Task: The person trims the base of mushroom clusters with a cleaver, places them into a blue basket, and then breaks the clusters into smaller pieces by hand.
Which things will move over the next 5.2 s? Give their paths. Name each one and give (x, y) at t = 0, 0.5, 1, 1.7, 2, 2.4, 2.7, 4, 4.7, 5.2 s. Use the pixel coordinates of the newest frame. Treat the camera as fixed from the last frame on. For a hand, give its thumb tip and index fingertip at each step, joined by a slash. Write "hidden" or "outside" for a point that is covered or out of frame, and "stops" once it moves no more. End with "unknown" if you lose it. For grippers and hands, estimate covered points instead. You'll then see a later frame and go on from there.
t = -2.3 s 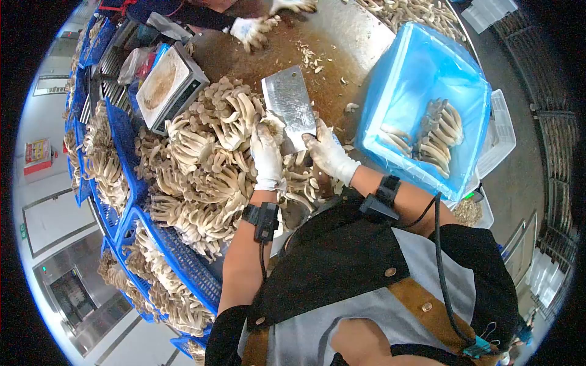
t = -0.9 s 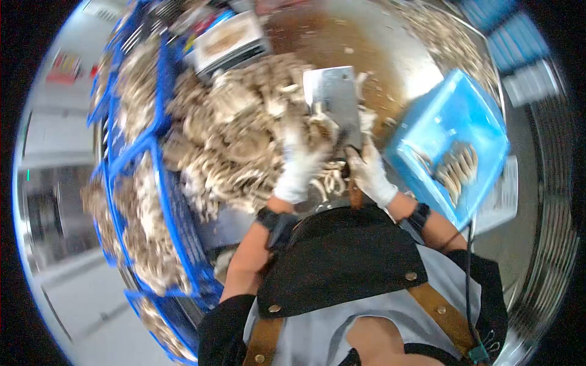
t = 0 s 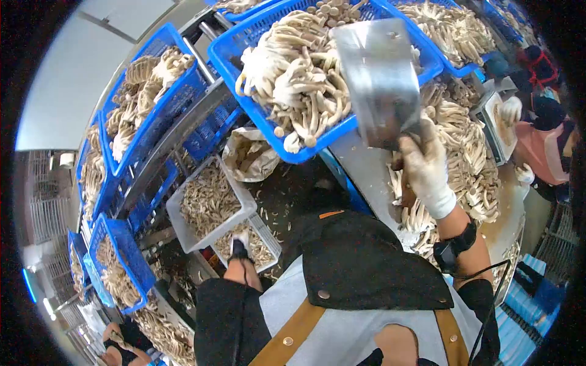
steel cleaver with wooden handle: (378, 87) (235, 81) (247, 70) (246, 96) (249, 106) (276, 117) hidden hidden hidden hidden
trimmed white-stemmed mushroom cluster: (455, 247) (455, 247) (455, 247) (455, 247) (455, 247) (454, 237) (463, 235) (468, 245) stops
handful of loose mushroom stems: hidden hidden hidden hidden hidden hidden (425, 253) (425, 253) (438, 248) (407, 302)
left hand: (252, 221)/(243, 219) (217, 123)/(225, 120) (233, 96)/(232, 93) (242, 68)/(255, 73) (241, 73)/(248, 76) (268, 87)/(257, 87) (343, 107)/(317, 81) (466, 172)/(464, 153) (436, 161)/(448, 163) (440, 164)/(450, 162)
right hand: (402, 140)/(400, 122) (271, 115)/(265, 84) (267, 90)/(267, 67) (384, 143)/(387, 119) (447, 252)/(457, 247) (462, 250)/(471, 252) (470, 249)/(476, 254) (418, 309)/(422, 304) (458, 256)/(456, 255) (424, 301)/(426, 303)

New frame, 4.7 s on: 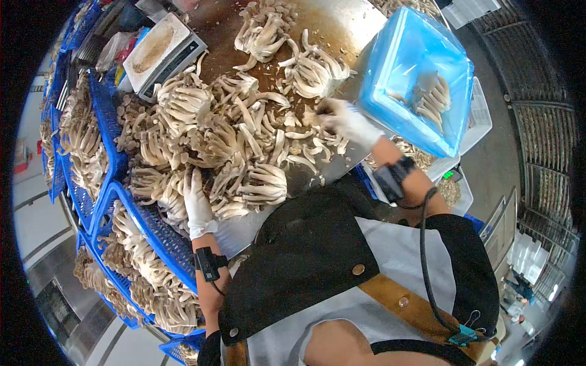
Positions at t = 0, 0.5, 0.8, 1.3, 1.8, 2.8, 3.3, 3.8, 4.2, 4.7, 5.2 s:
large brown-capped mushroom cluster: (216, 144) (216, 144) (216, 144) (216, 144) (216, 144) (216, 144) (216, 144) (215, 144) (231, 148) (253, 161) (256, 165)
handful of loose mushroom stems: (320, 119) (396, 148) hidden hidden hidden hidden hidden hidden hidden hidden hidden
handful of loose mushroom stems: hidden hidden hidden hidden hidden hidden hidden (297, 124) (226, 84) (232, 105) (220, 106)
left hand: (197, 185)/(196, 168) (197, 188)/(192, 171) (195, 179)/(188, 168) (196, 184)/(191, 174) (201, 189)/(190, 177) (208, 200)/(198, 186) (246, 182)/(233, 167) (205, 159)/(195, 152) (229, 171)/(213, 152) (245, 179)/(231, 158) (247, 181)/(233, 162)
right hand: (318, 119)/(320, 116) (389, 154)/(393, 147) (337, 141)/(335, 135) (300, 120)/(292, 113) (286, 122)/(281, 123) (309, 144)/(305, 135) (284, 141)/(284, 133) (301, 125)/(301, 116) (228, 105)/(222, 90) (240, 117)/(235, 110) (220, 109)/(224, 104)

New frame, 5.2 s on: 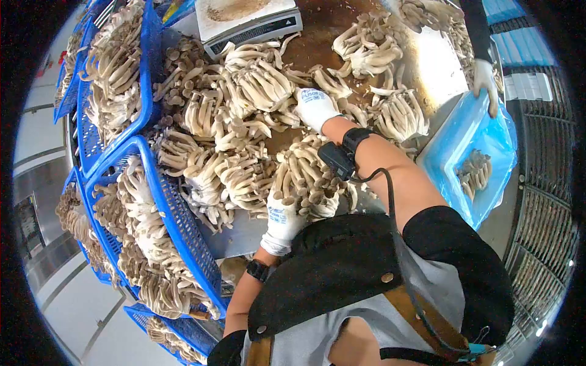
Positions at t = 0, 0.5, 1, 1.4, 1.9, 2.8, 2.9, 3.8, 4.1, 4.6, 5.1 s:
large brown-capped mushroom cluster: (307, 176) (306, 171) (284, 148) (279, 134) stops
fan-shaped cream mushroom cluster: (263, 86) (263, 86) (252, 73) (247, 64) (243, 60) (303, 74) stops
compact pale mushroom cluster: (314, 200) (314, 200) (314, 200) (314, 200) (314, 200) (314, 200) (314, 200) (316, 197) (322, 195) (331, 187) (374, 163)
handful of loose mushroom stems: (298, 102) (303, 99) (290, 66) (302, 75) (287, 77) (436, 206) hidden hidden hidden hidden hidden
left hand: (307, 199)/(302, 176) (304, 196)/(302, 173) (249, 158)/(245, 135) (241, 75)/(215, 54) (220, 58)/(197, 58) (251, 195)/(248, 176) (268, 198)/(262, 176) (281, 235)/(284, 231) (278, 212)/(264, 211) (303, 202)/(287, 191) (328, 206)/(327, 194)
right hand: (297, 106)/(302, 101) (303, 111)/(299, 97) (291, 74)/(284, 69) (308, 81)/(302, 77) (292, 91)/(285, 81) (432, 210)/(433, 200) (398, 209)/(396, 197) (328, 224)/(309, 203) (331, 221)/(312, 199) (341, 213)/(328, 189) (371, 190)/(371, 163)

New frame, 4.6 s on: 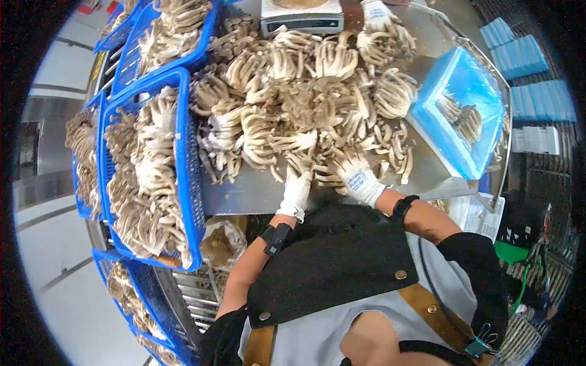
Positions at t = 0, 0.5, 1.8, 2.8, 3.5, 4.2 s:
compact pale mushroom cluster: (337, 167) (381, 154) (382, 161) stops
long-stemmed beige mushroom cluster: (295, 144) (295, 144) (308, 136) (318, 112) (380, 137) (386, 162)
left hand: (309, 170)/(296, 160) (334, 168)/(334, 163) (243, 128)/(222, 105) (307, 146)/(268, 113) (364, 157)/(365, 141) (372, 155)/(386, 147)
right hand: (342, 190)/(336, 162) (374, 172)/(377, 147) (300, 160)/(295, 141) (324, 136)/(337, 101) (436, 214)/(438, 192) (436, 215)/(437, 200)

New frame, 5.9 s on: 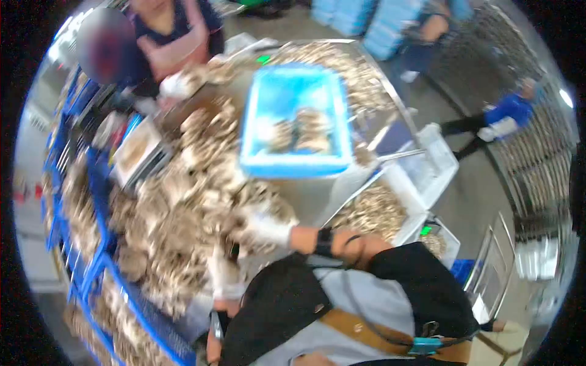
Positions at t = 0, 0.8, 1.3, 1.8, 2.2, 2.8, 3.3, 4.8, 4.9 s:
compact pale mushroom cluster: (258, 229) (258, 229) (258, 229) (258, 229) (258, 229) (258, 229) (251, 231) (221, 224) (216, 225)
long-stemmed beige mushroom cluster: (223, 227) (226, 228) (219, 230) (213, 234) (215, 238) hidden hidden hidden hidden
left hand: (237, 242)/(234, 229) (213, 233)/(216, 223) (215, 245)/(220, 238) (232, 244)/(230, 235) (226, 238)/(233, 233) (215, 232)/(217, 228) (204, 212)/(203, 203) (220, 235)/(215, 221) (222, 237)/(215, 223)
right hand: (235, 237)/(230, 209) (232, 223)/(230, 210) (233, 231)/(227, 223) (229, 230)/(231, 225) (238, 226)/(233, 223) (276, 204)/(269, 197) (270, 233)/(248, 223) (230, 229)/(222, 219) (230, 230)/(223, 219)

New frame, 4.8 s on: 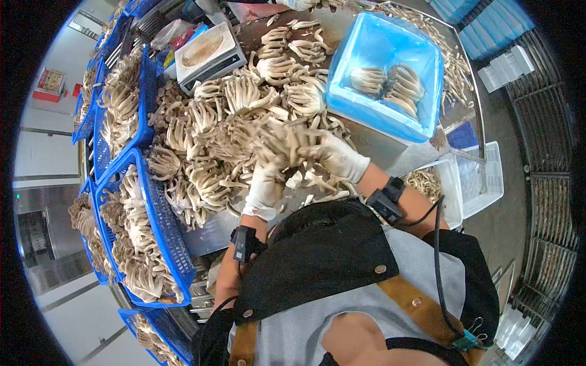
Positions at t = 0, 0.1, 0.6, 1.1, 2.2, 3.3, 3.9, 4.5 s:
compact pale mushroom cluster: (288, 145) (282, 144) (277, 144) (281, 147) (280, 167) hidden hidden hidden
small mushroom clump: hidden hidden hidden hidden (305, 150) (283, 161) (260, 174) (267, 181)
left hand: (285, 156)/(282, 139) (285, 158)/(281, 142) (287, 161)/(284, 147) (291, 161)/(284, 143) (270, 182)/(275, 179) (281, 182)/(280, 174) (261, 178)/(263, 169) (276, 192)/(278, 180)
right hand: (300, 153)/(292, 140) (298, 154)/(292, 140) (288, 155)/(288, 132) (289, 155)/(285, 137) (303, 157)/(304, 132) (280, 179)/(276, 162) (273, 177)/(270, 171) (268, 184)/(261, 171)

